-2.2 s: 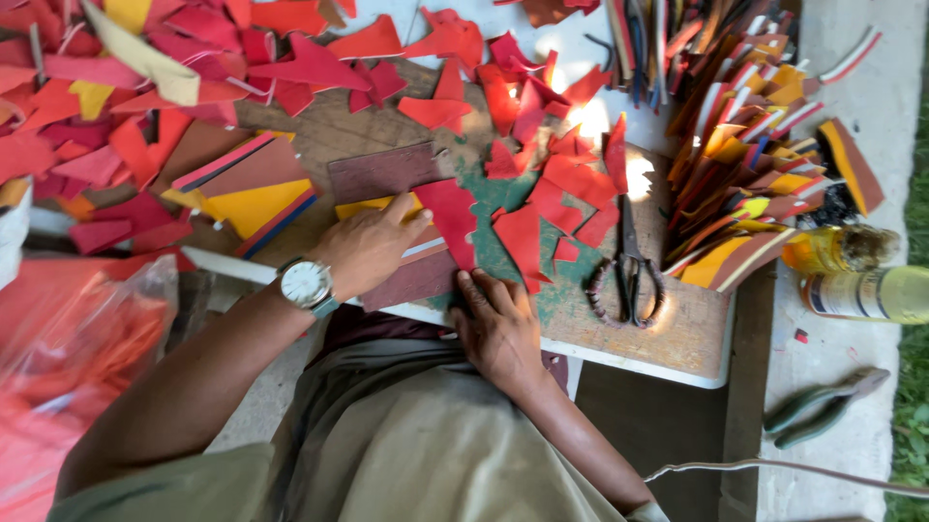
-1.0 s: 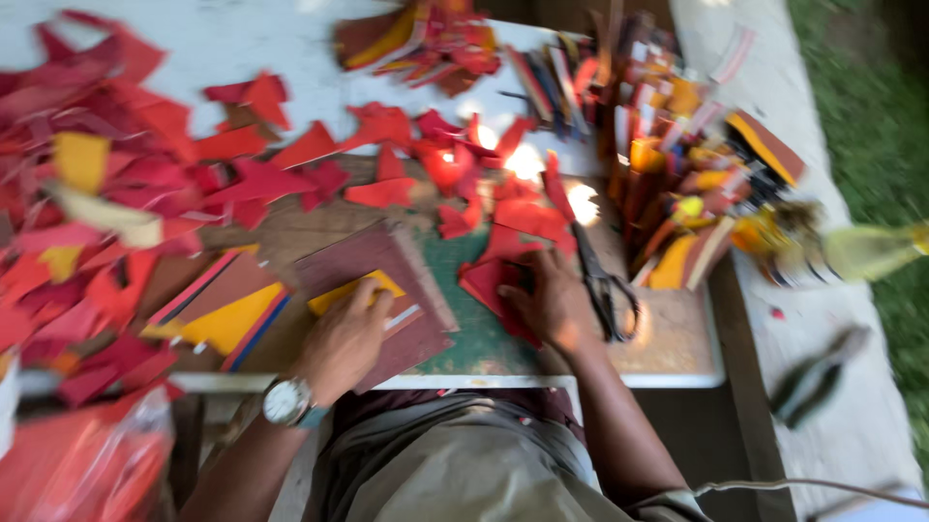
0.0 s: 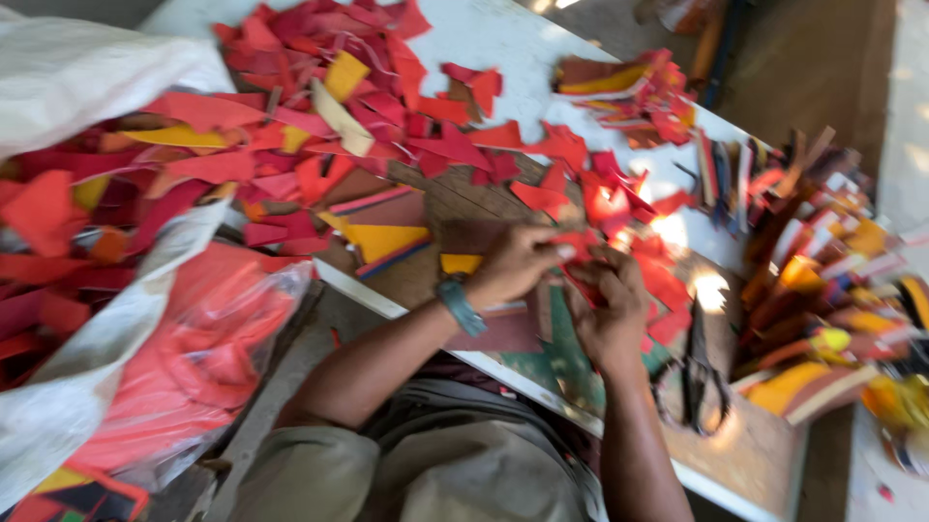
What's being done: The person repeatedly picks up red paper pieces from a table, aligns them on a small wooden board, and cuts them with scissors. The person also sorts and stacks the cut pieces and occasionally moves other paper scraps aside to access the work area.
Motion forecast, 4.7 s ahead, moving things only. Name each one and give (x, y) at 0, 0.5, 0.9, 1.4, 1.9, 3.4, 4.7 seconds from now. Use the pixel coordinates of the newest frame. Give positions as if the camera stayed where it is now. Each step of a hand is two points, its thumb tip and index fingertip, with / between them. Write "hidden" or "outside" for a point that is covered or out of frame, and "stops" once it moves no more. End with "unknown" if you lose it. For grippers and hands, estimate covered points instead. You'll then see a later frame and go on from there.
small red strip: (576, 249) (551, 285) (707, 278) hidden hidden hidden hidden
left hand: (570, 252)/(573, 241) (550, 256)/(555, 231) (523, 261)/(525, 248) (284, 154)/(277, 148) (86, 185)/(68, 164) (366, 26)/(374, 22) (536, 228)/(553, 269)
right hand: (570, 284)/(576, 275) (569, 299)/(579, 292) (719, 300)/(718, 295) (721, 295)/(732, 283) (704, 305)/(715, 289) (671, 298)/(679, 287) (609, 259)/(612, 258)

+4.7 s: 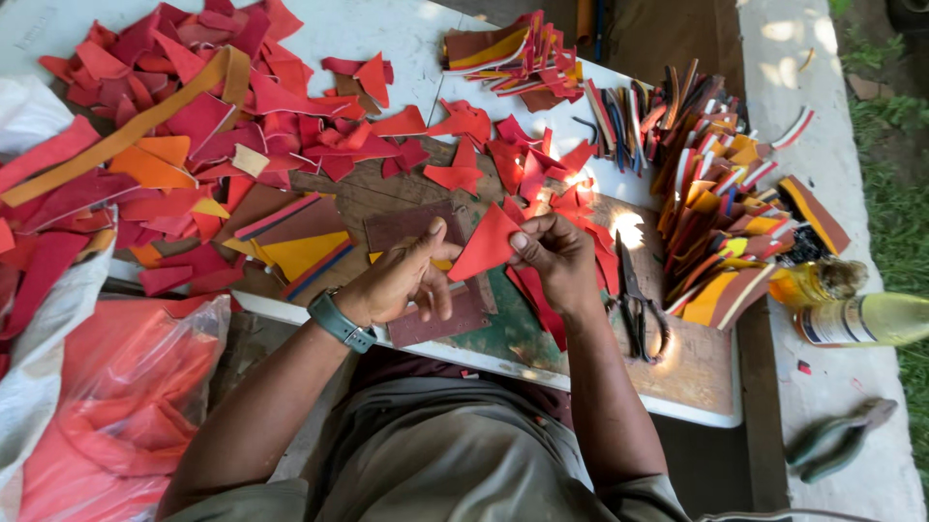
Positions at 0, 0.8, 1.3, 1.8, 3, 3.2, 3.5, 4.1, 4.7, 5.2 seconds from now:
red triangular piece: (486, 244) (483, 236) (546, 247) (556, 247) (613, 299) (612, 295) (615, 294) stops
handful of red and orange scraps: hidden hidden hidden hidden (218, 65) (174, 30) outside hidden hidden hidden
handful of red and crimson scraps: hidden hidden hidden hidden hidden hidden hidden hidden (134, 36) (223, 2)
long tan strip: (123, 130) (123, 130) (123, 130) (123, 130) (123, 130) (108, 99) (81, 45) (146, 179) stops
left hand: (435, 225)/(468, 259) (466, 279)/(470, 244) (250, 145)/(182, 85) (176, 89)/(167, 72) (243, 127)/(211, 67) (170, 61)/(148, 33) outside (322, 99)/(246, 15) (210, 104)/(157, 43) outside
right hand: (517, 237)/(521, 235) (518, 224)/(518, 219) (574, 235)/(580, 228) (583, 237)/(588, 236) (633, 283)/(640, 281) (633, 284)/(639, 282) (635, 282)/(641, 279) (638, 291)/(644, 288) (645, 295)/(652, 292) (642, 288)/(648, 285)

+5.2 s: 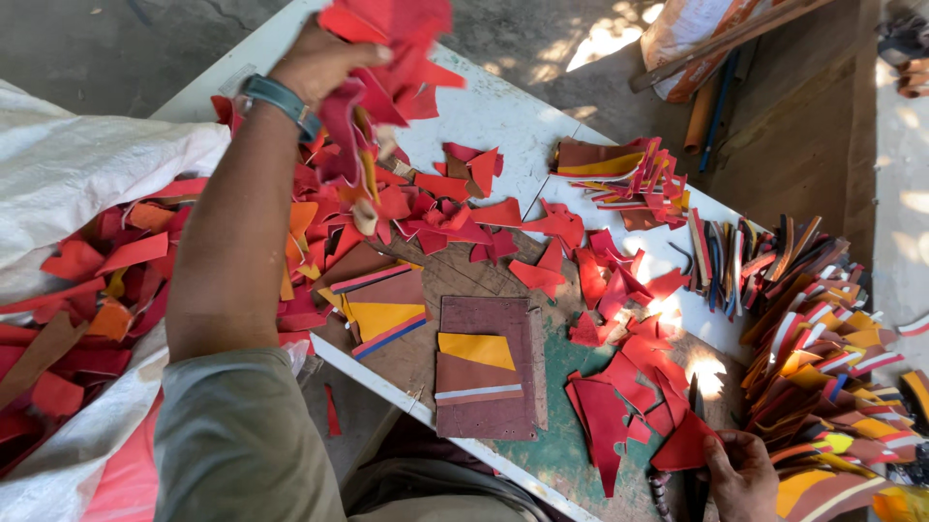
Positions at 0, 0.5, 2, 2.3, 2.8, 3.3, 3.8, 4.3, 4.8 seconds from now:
red triangular piece: (684, 444) (691, 441) (708, 444) stops
long bright red piece: (356, 26) (399, 71) (531, 260) (562, 319) (574, 370) (527, 357) (660, 321) (738, 343) (647, 342)
handful of red and crimson scraps: (385, 84) (427, 84) hidden hidden hidden hidden hidden hidden hidden
left hand: (383, 59)/(375, 46) (419, 89)/(427, 84) (514, 240)/(511, 234) (553, 310)/(545, 300) (486, 370)/(496, 350) (480, 380)/(491, 365) (479, 331)/(483, 312) (474, 335)/(479, 316) (475, 349)/(480, 333)
right hand: (710, 437)/(717, 435) (720, 436)/(725, 432) (650, 363)/(647, 344) (583, 350)/(590, 324) (596, 352)/(601, 327) (539, 334)/(539, 322) (695, 313)/(698, 290) (769, 352)/(772, 345) (682, 351)/(688, 345)

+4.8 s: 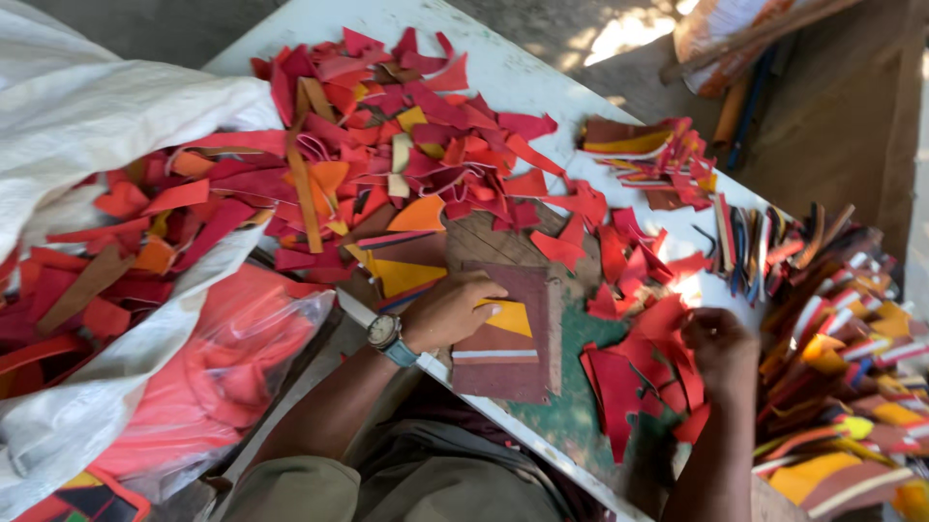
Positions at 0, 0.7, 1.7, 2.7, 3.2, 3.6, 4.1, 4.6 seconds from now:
notched crimson scrap: hidden hidden hidden (579, 199) (577, 231) (577, 231) (577, 231) hidden
elongated crimson scrap: hidden hidden hidden hidden hidden (388, 140) (458, 151) (464, 245)
left hand: (497, 308)/(501, 294) (359, 55)/(302, 11) (472, 141)/(458, 84) (554, 190)/(569, 180) (484, 163)/(495, 154) (386, 149)/(375, 134) (446, 129)/(434, 145) (436, 200)/(431, 179)
right hand: (694, 328)/(701, 322) (673, 325)/(685, 317) (675, 323)/(684, 321) (672, 327)/(680, 325) (676, 324)/(683, 322) (678, 323)/(686, 319) (567, 280)/(602, 249) (500, 258)/(488, 260)

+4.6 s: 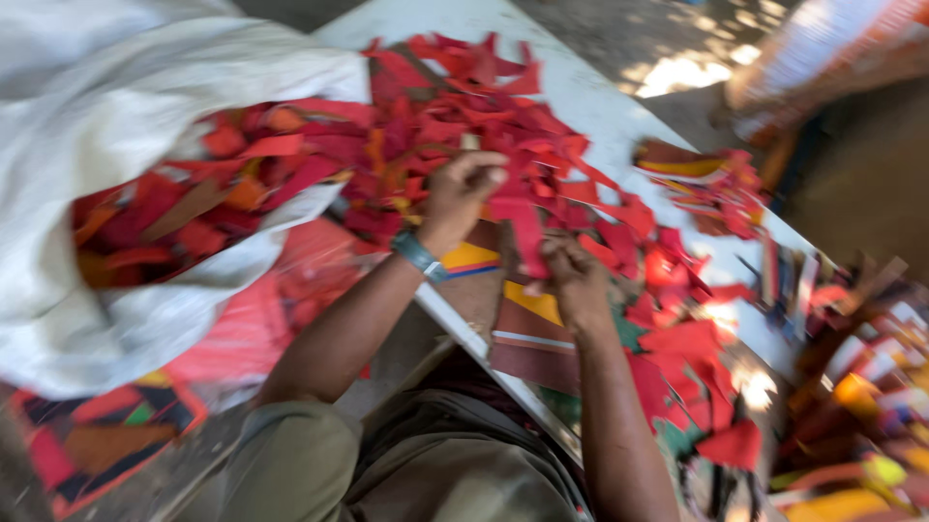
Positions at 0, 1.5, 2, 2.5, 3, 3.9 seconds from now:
elongated crimson scrap: (521, 225) (574, 210) (560, 217) (531, 221) (538, 237) (569, 227)
white woven sack: (145, 188) hidden (116, 207) (241, 107) stops
right hand: (552, 243)/(539, 245) (584, 235)/(589, 213) (568, 245)/(573, 220) (540, 257)/(547, 230) (553, 266)/(555, 243) (579, 258)/(584, 238)

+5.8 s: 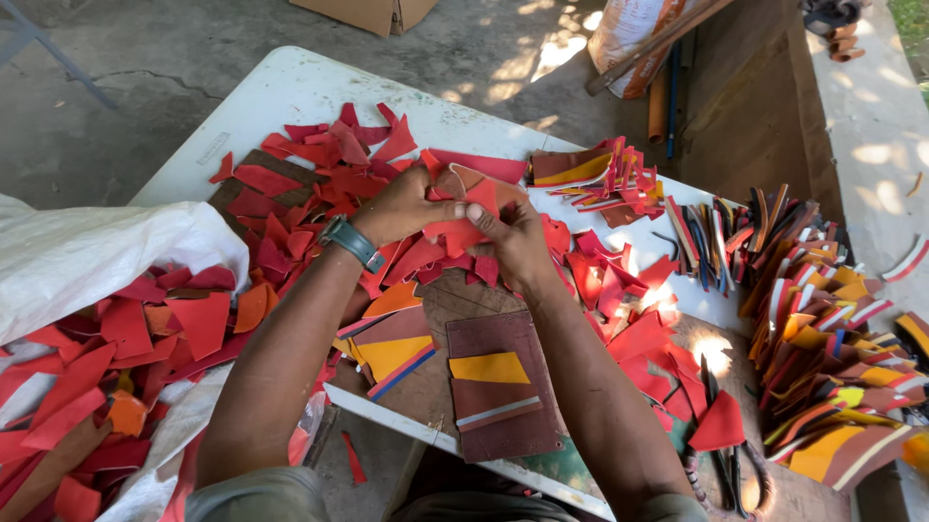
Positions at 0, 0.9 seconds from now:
bunch of red and yellow scraps: (467, 207) (528, 212)
left hand: (459, 204)/(460, 182) (385, 255)/(382, 207)
right hand: (487, 209)/(488, 194) (559, 194)/(558, 201)

